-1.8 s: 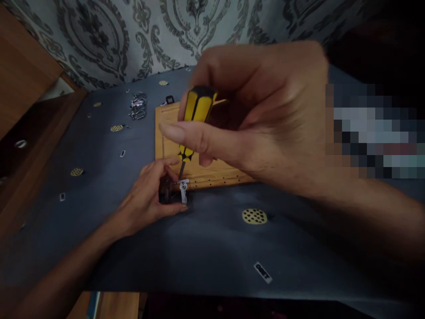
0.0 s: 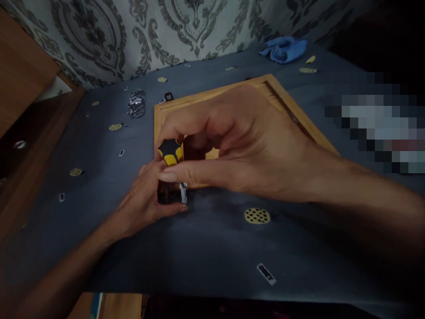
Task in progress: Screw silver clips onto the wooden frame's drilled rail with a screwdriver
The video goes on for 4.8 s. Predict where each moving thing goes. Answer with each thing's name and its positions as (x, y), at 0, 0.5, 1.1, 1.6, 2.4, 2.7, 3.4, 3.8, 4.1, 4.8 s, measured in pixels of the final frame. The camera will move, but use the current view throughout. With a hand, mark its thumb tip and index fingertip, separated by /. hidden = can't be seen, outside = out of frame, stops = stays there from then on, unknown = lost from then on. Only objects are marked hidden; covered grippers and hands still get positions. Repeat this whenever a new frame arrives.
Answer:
yellow and black screwdriver: (172, 157) (178, 141) (174, 149) (179, 151) (178, 135) (175, 140) (173, 164) (174, 158) (198, 97) (179, 142)
right hand: (151, 172)/(165, 172) (147, 150)/(175, 149) (155, 168)/(161, 164) (158, 170)/(165, 162) (146, 141)/(172, 147) (153, 146)/(173, 154) (161, 179)/(160, 182) (152, 177)/(178, 171) (145, 92)/(185, 116) (156, 156)/(175, 155)

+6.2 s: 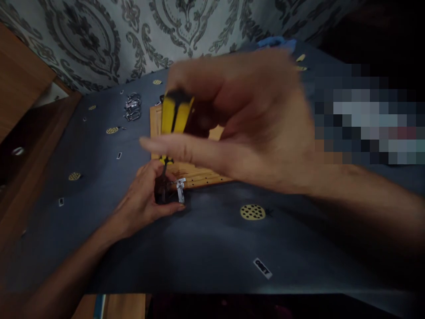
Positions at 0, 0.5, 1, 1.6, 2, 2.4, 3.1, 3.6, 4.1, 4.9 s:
yellow and black screwdriver: (174, 124) (170, 148) (169, 155) (168, 161) (172, 160) (170, 159) (179, 138) (169, 152) (170, 161) (167, 163)
right hand: (133, 102)/(185, 143) (156, 154)/(183, 161) (158, 171)/(172, 169) (142, 176)/(172, 172) (160, 175)/(170, 178) (157, 173)/(176, 177) (149, 165)/(155, 162) (154, 161)/(176, 171) (152, 168)/(173, 173) (161, 172)/(179, 182)

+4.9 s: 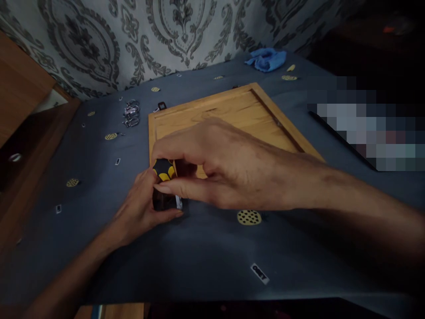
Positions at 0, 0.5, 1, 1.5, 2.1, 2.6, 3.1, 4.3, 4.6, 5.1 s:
yellow and black screwdriver: (165, 173) (163, 172) (164, 174) (164, 173) (162, 179) (161, 177) (172, 132) (160, 165) (163, 162) (162, 167)
right hand: (158, 182)/(175, 190) (154, 181)/(155, 192) (153, 183)/(163, 192) (154, 174)/(144, 180) (158, 168)/(132, 177) (144, 178)/(157, 187) unknown

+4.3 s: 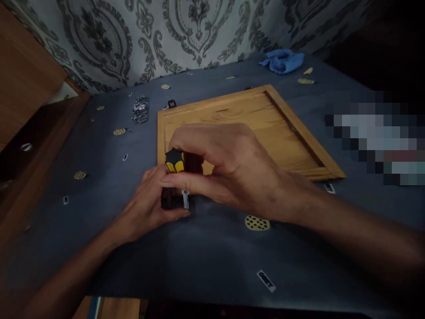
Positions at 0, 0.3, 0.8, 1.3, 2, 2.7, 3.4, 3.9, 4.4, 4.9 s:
yellow and black screwdriver: (175, 165) (177, 161) (176, 167) (190, 139) (179, 161) (174, 170) (174, 171) (176, 169) (177, 172) (173, 170)
left hand: (188, 205)/(178, 186) (188, 205)/(178, 182) (187, 205)/(178, 183) (185, 208)/(178, 180) (187, 207)/(180, 177) (189, 204)/(182, 175) (189, 206)/(181, 185) (188, 204)/(176, 184) unknown
right hand: (158, 170)/(184, 177) (165, 175)/(170, 175) (172, 170)/(182, 179) (176, 154)/(187, 152) (173, 173)/(181, 175) (171, 174)/(197, 177) (176, 172)/(201, 181) (169, 180)/(179, 184) (166, 179)/(199, 186) (160, 184)/(195, 181)

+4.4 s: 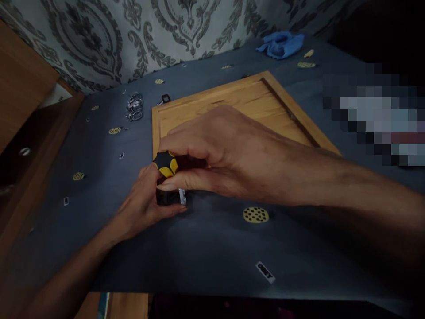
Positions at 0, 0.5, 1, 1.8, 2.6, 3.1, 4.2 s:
yellow and black screwdriver: (167, 167) (163, 165) (188, 103) (168, 154) (165, 160) (164, 163) (172, 144)
right hand: (156, 175)/(190, 180) (151, 180)/(186, 175) (141, 155)/(166, 162) (153, 167)/(196, 170) (144, 176)/(179, 179) (155, 174)/(189, 171) (150, 154)/(169, 165)

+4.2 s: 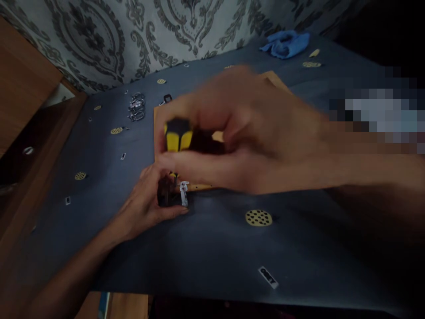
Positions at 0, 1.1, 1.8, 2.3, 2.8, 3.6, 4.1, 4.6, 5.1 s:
yellow and black screwdriver: (178, 142) (181, 151) (172, 167) (174, 164) (186, 131) (183, 146) (179, 152) (177, 158) (177, 158)
right hand: (155, 152)/(175, 163) (166, 166)/(181, 175) (148, 187)/(186, 186) (157, 170)/(197, 169) (141, 140)/(173, 161) (152, 151)/(173, 164) (148, 163)/(179, 170) (144, 170)/(179, 174) (140, 166)/(173, 170)

